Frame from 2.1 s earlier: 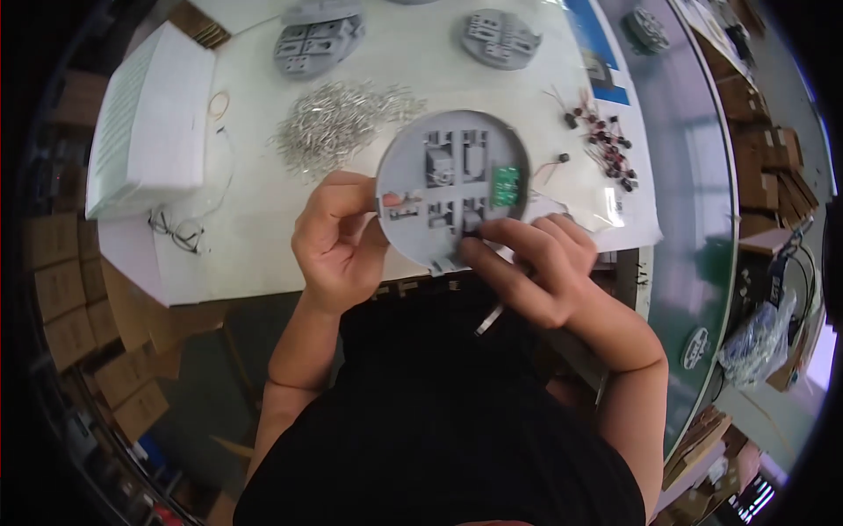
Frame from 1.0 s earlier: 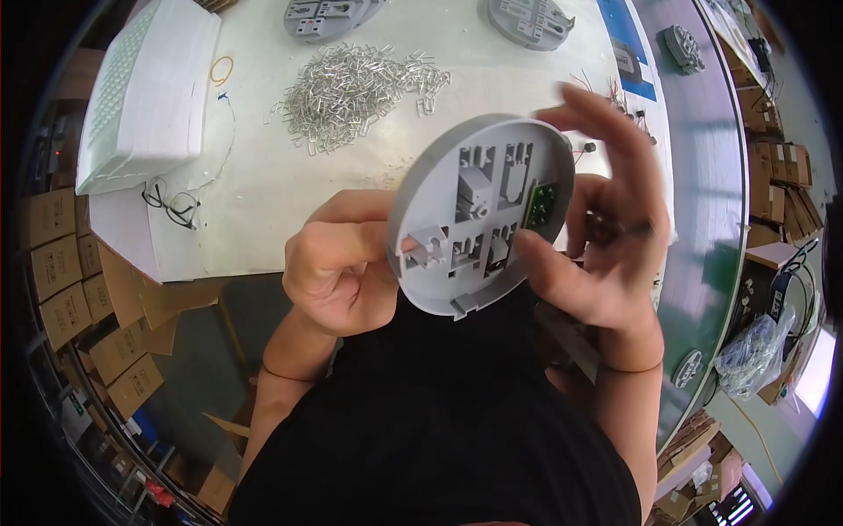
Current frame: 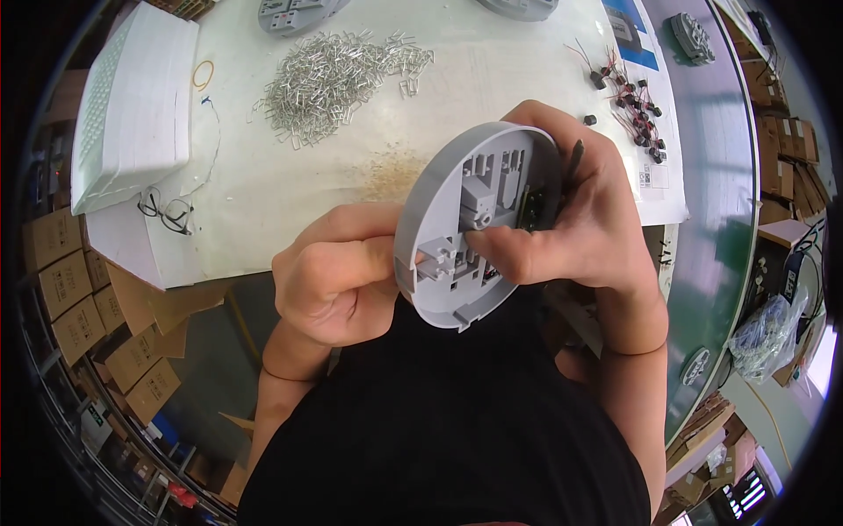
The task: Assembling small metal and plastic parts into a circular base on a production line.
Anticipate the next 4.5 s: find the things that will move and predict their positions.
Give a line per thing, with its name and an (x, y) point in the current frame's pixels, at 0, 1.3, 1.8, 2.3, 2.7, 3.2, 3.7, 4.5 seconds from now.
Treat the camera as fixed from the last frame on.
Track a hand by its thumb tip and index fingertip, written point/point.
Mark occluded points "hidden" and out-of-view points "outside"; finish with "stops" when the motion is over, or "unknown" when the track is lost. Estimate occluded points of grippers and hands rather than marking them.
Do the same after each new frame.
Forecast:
round gray plastic base: (478, 224) (411, 160) (745, 162) (759, 176) (755, 209) stops
round gray plastic base: (694, 37) (694, 37) (694, 37) (694, 37) (799, 135) (696, 11) hidden (434, 175)
round gray plastic base: hidden hidden (709, 97) (709, 97) (704, 84) (625, 20) stops
small flat screwdriver: (572, 167) (561, 279) (743, 213) hidden hidden hidden hidden (455, 26)
small green block: hidden hidden hidden (343, 163) (359, 153) (364, 151) (370, 149) hidden
left hand: (420, 241)/(404, 241) (328, 171)/(334, 116) (364, 171)/(373, 158) (349, 163)/(353, 145) (349, 165)/(355, 149) (369, 171)/(376, 157) (378, 168)/(379, 153) (426, 222)/(407, 142)
right hand: (484, 246)/(485, 171) (458, 239)/(490, 160) (754, 162)/(749, 161) (727, 146)/(754, 162) (680, 76)/(712, 74) (621, 24)/outside (662, 23)/(664, 37) (452, 53)/(447, 42)

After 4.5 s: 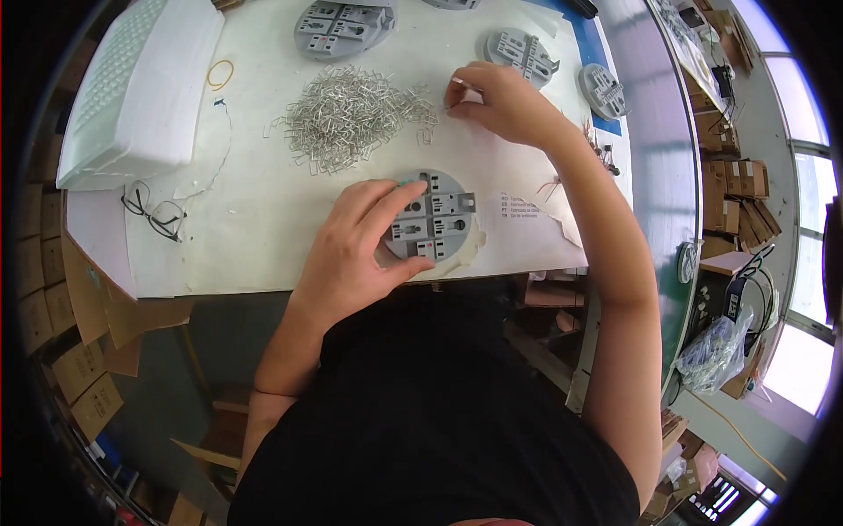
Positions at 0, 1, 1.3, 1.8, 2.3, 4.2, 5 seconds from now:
round gray plastic base: (429, 217) (439, 207) (438, 205) (439, 203) stops
small flat screwdriver: (464, 85) (486, 128) (483, 212) (470, 242) (469, 256) hidden (542, 230)
small green block: hidden hidden hidden (421, 180) (433, 173) (454, 167) (454, 167)
black buzzer with wires: (565, 179) (565, 179) (565, 179) (565, 179) (565, 179) (460, 215) (462, 214)
left hand: (422, 258)/(421, 187) (436, 248)/(429, 176) (434, 245)/(429, 176) (420, 205)/(428, 168) (428, 188)/(435, 160) (448, 219)/(432, 218) (453, 222)/(445, 192)
right hand: (457, 109)/(453, 99) (455, 169)/(466, 152) (466, 199)/(458, 166) (458, 217)/(450, 181) (458, 226)/(459, 200) (475, 225)/(476, 210) (546, 204)/(492, 216)

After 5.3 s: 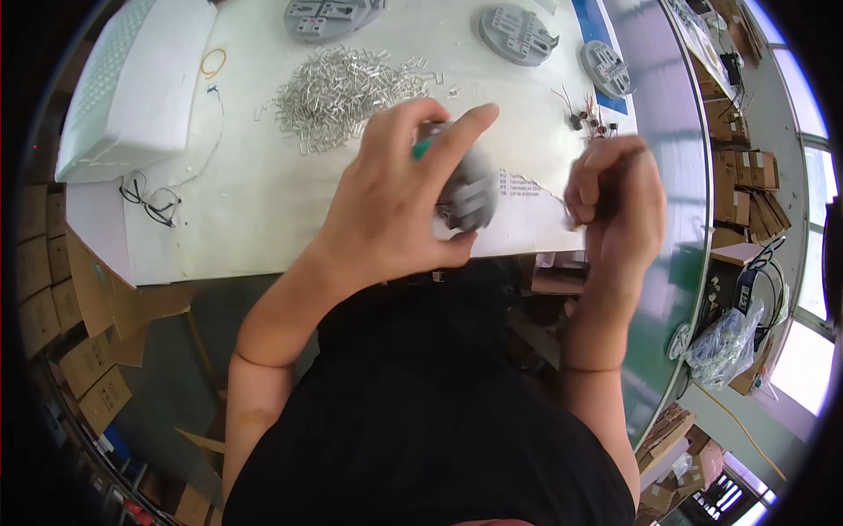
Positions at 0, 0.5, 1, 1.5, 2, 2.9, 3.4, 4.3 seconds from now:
round gray plastic base: (458, 181) (463, 181) (464, 179) (465, 180) (467, 183) (546, 167) (688, 153) (691, 237)
round gray plastic base: (606, 68) (606, 68) (606, 68) (606, 68) (606, 68) (606, 68) (606, 68) (446, 205)
small flat screwdriver: (510, 197) (474, 189) (448, 184) (447, 184) (447, 182) (559, 214) hidden hidden
small green block: (421, 149) hidden hidden hidden hidden (455, 155) (457, 170) hidden
left hand: (461, 219)/(477, 136) (453, 238)/(442, 142) (454, 235)/(443, 128) (453, 235)/(443, 130) (454, 238)/(444, 134) (482, 163)/(459, 135) (461, 176)/(449, 158) (441, 229)/(423, 142)
right hand: (652, 162)/(582, 169) (481, 194)/(503, 198) (469, 193)/(492, 199) (465, 197)/(481, 198) (479, 200)/(483, 198) (516, 183)/(565, 141) (704, 151)/(707, 157) (479, 139)/(491, 134)

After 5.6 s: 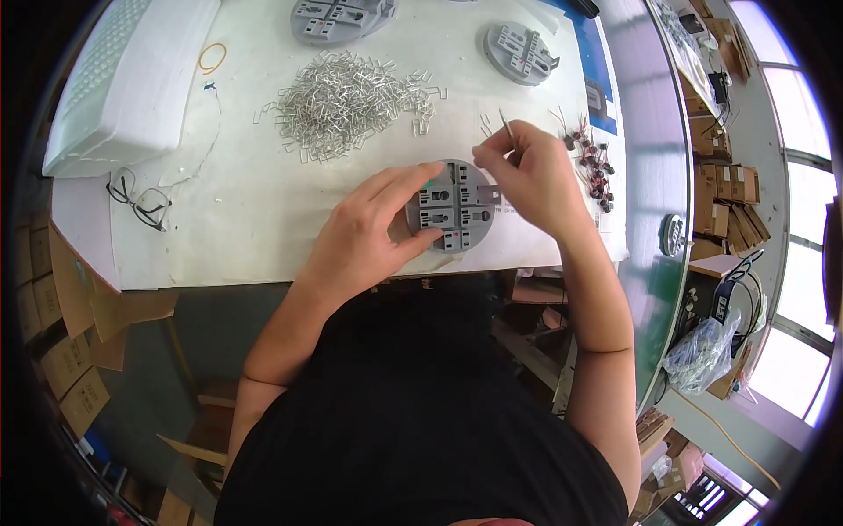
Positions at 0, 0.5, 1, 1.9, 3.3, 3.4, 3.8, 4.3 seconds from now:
small flat screwdriver: (508, 133) (493, 137) (510, 149) (537, 126) (537, 200) (540, 224) (562, 210) (560, 208)
small green block: hidden hidden hidden (457, 176) (474, 173) stops
black buzzer with wires: hidden hidden hidden hidden (498, 205) (500, 209) (504, 213) (507, 231)
left hand: (433, 234)/(441, 170) (432, 231)/(443, 169) (430, 229)/(444, 170) (459, 188)/(461, 168) (480, 207)/(481, 199) (481, 207)/(480, 205) (492, 215)/(487, 212) (489, 228)/(485, 222)
right hand: (480, 151)/(490, 158) (465, 163)/(478, 167) (500, 148)/(503, 159) (527, 157)/(516, 149) (496, 206)/(508, 185) (496, 210)/(508, 192) (499, 222)/(505, 202) (501, 238)/(504, 218)

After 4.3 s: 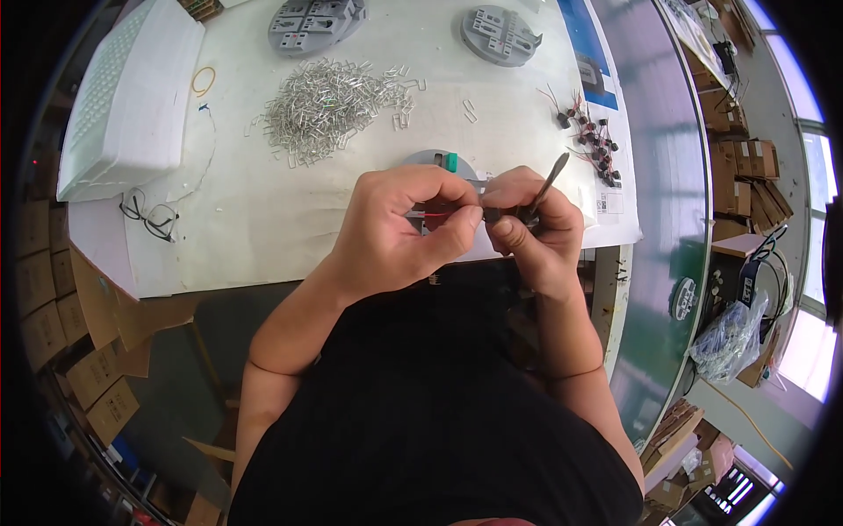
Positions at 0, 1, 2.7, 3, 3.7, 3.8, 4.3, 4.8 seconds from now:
round gray plastic base: (439, 201) (441, 204) (443, 190) (443, 191) (443, 189) (444, 191) (443, 187) (508, 164)
small flat screwdriver: (547, 185) (519, 197) (442, 202) (442, 201) (434, 194) (434, 196) (445, 200) hidden
black buzzer with wires: (490, 214) (467, 213) hidden hidden hidden hidden hidden hidden
left hand: (469, 213)/(466, 208) (442, 240)/(454, 149) (436, 245)/(421, 141) (437, 246)/(423, 140) (440, 245)/(421, 139) (441, 247)/(423, 141) (417, 238)/(411, 144) (445, 178)/(435, 164)
right hand: (486, 222)/(488, 202) (493, 213)/(486, 212) (459, 204)/(487, 218) (459, 205)/(485, 216) (459, 202)/(483, 208) (459, 205)/(483, 211) (463, 217)/(475, 211) (509, 184)/(526, 144)

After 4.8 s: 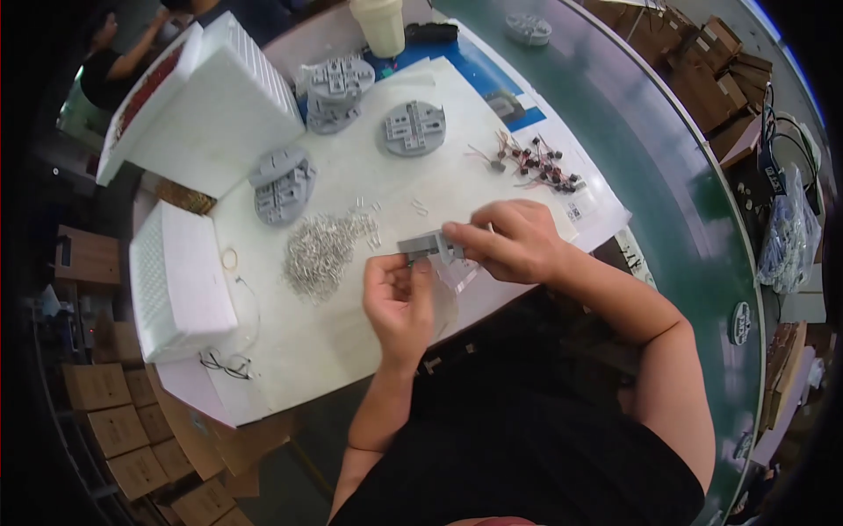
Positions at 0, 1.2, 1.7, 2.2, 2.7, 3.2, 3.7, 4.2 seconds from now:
round gray plastic base: (432, 247) (674, 155) stops
round gray plastic base: (529, 25) (526, 28) (485, 95) (450, 229) (428, 280) (415, 287) (423, 283) (416, 289)
round gray plastic base: (527, 36) (524, 36) (485, 113) (483, 93) stops
small flat screwdriver: hidden hidden hidden hidden (426, 186) (431, 189) (421, 193) (442, 261)
small green block: hidden (374, 326) (375, 307) (377, 285) (383, 273) (389, 262) stops
left hand: (417, 271)/(406, 263) (382, 313)/(379, 311) (391, 318)/(388, 316) (427, 319)/(394, 283) (459, 312)/(424, 254) (449, 317)/(402, 261) stops
right hand: (467, 250)/(447, 220) (516, 45)/(544, 26) (506, 121)/(485, 83) (492, 238)/(461, 204) (434, 211)/(438, 201) (431, 233)/(440, 226) (425, 246)/(435, 224) (446, 260)/(425, 249)

